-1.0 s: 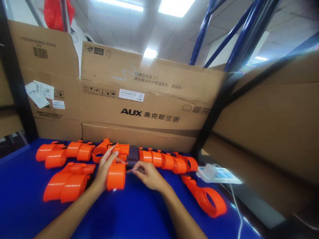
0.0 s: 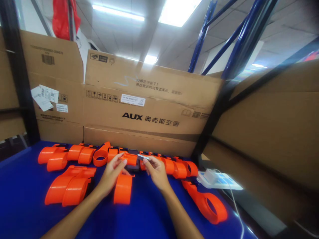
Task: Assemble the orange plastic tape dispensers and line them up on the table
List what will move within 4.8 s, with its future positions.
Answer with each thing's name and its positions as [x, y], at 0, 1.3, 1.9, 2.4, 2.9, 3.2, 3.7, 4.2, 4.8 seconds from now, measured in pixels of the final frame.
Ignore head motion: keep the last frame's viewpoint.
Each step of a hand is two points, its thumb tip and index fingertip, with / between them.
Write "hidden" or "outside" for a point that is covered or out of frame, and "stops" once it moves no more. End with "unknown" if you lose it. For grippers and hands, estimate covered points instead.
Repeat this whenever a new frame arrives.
orange tape dispenser: [123, 185] [124, 191] [124, 186] [119, 181] [112, 175] [119, 182] [126, 191] [123, 192] [123, 193]
metal cutter blade: [144, 157] [140, 163] [135, 156] [127, 152] [118, 147] [125, 152] hidden hidden hidden
black plastic blade cover: hidden hidden hidden hidden hidden [132, 167] [134, 161] [132, 161] [132, 162]
left hand: [126, 160]/[125, 152] [130, 165]/[130, 157] [127, 161]/[125, 153] unknown
right hand: [144, 159]/[144, 163] [140, 164]/[143, 169] [144, 160]/[141, 164] [134, 168]/[130, 166] [127, 181]/[128, 176] [135, 172]/[136, 169] [140, 166]/[137, 159] [155, 160]/[153, 167] [164, 178]/[166, 181]

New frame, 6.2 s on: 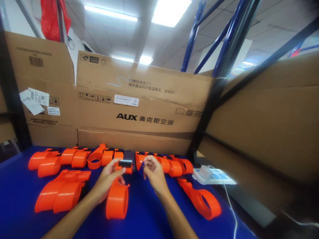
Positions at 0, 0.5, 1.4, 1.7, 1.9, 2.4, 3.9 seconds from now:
orange tape dispenser: [118, 197] [118, 197] [120, 198] [119, 198] [117, 201] [119, 201] [111, 182]
blue plastic side plate: [142, 169] [141, 163] [134, 168] [133, 169] [134, 170] [132, 170] [110, 153]
left hand: [126, 167]/[123, 159] [126, 167]/[124, 159] [126, 168]/[125, 161] [126, 167]/[125, 160] [128, 169]/[125, 158] [129, 169]/[132, 164] [110, 153]/[119, 155]
right hand: [143, 166]/[144, 162] [140, 163]/[143, 164] [132, 171]/[136, 177] [133, 171]/[137, 175] [139, 164]/[136, 161] [135, 164]/[135, 164] [136, 172]/[143, 179]

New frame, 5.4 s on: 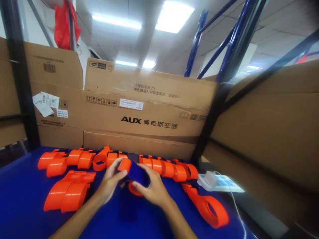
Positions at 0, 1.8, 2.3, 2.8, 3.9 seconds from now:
orange tape dispenser: [131, 179] [123, 170] [74, 183] [27, 195] [34, 202]
orange tape dispenser: [76, 193] [76, 193] [76, 193] [76, 193] [107, 188]
black plastic blade cover: hidden [139, 150] hidden hidden [58, 177]
left hand: [126, 170]/[125, 158] [126, 183]/[126, 172] unknown
right hand: [135, 182]/[136, 164] [142, 172]/[136, 166] [145, 169]/[136, 169] [145, 169]/[137, 170] [139, 174]/[135, 176]

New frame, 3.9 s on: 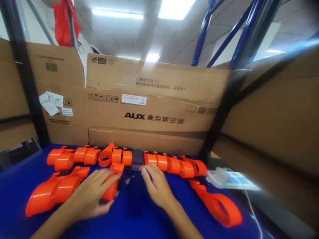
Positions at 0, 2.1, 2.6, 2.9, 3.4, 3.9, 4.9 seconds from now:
orange tape dispenser: [111, 184] [111, 166] [115, 171] [117, 177] [121, 187] [121, 189] [122, 190]
metal cutter blade: hidden [117, 192] [119, 203] [120, 193] [142, 159] stops
left hand: [108, 195]/[119, 175] [109, 150]/[113, 155] [115, 152]/[116, 155] unknown
right hand: [143, 170]/[139, 173] [125, 200]/[118, 193] [126, 201]/[120, 201] [128, 191]/[126, 192] [146, 161]/[144, 163] [146, 161]/[144, 162] [147, 161]/[145, 166]

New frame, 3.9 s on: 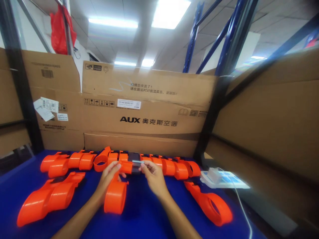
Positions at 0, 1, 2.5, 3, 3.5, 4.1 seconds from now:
orange tape dispenser: [116, 193] [116, 194] [103, 179] [102, 177] [108, 183] [115, 191]
metal cutter blade: [138, 161] [138, 162] [112, 153] [111, 151] [117, 154] [124, 158]
black plastic blade cover: hidden hidden hidden hidden [131, 171] [136, 181]
left hand: [120, 164]/[121, 166] [122, 165]/[123, 166] [107, 155]/[112, 158] [107, 154]/[111, 154] unknown
right hand: [141, 164]/[139, 165] [142, 164]/[140, 169] [152, 177]/[154, 179] [132, 190]/[132, 179] [128, 178]/[126, 180] [138, 182]/[138, 179]

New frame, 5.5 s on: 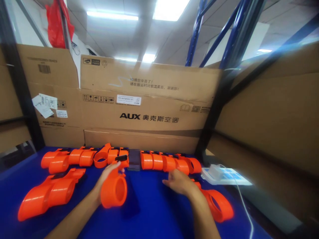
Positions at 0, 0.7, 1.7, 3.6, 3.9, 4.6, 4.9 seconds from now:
orange tape dispenser: hidden [119, 191] [122, 198] [110, 188] [117, 186] [134, 182] [134, 182]
blue plastic side plate: hidden hidden [139, 165] [109, 158] [112, 159] [118, 163] [119, 163]
right hand: [165, 179]/[171, 182] [146, 187]/[149, 182] [140, 168]/[136, 161] [130, 183]/[136, 187] [137, 167]/[141, 175] [139, 168]/[139, 162] [136, 170]/[137, 164]

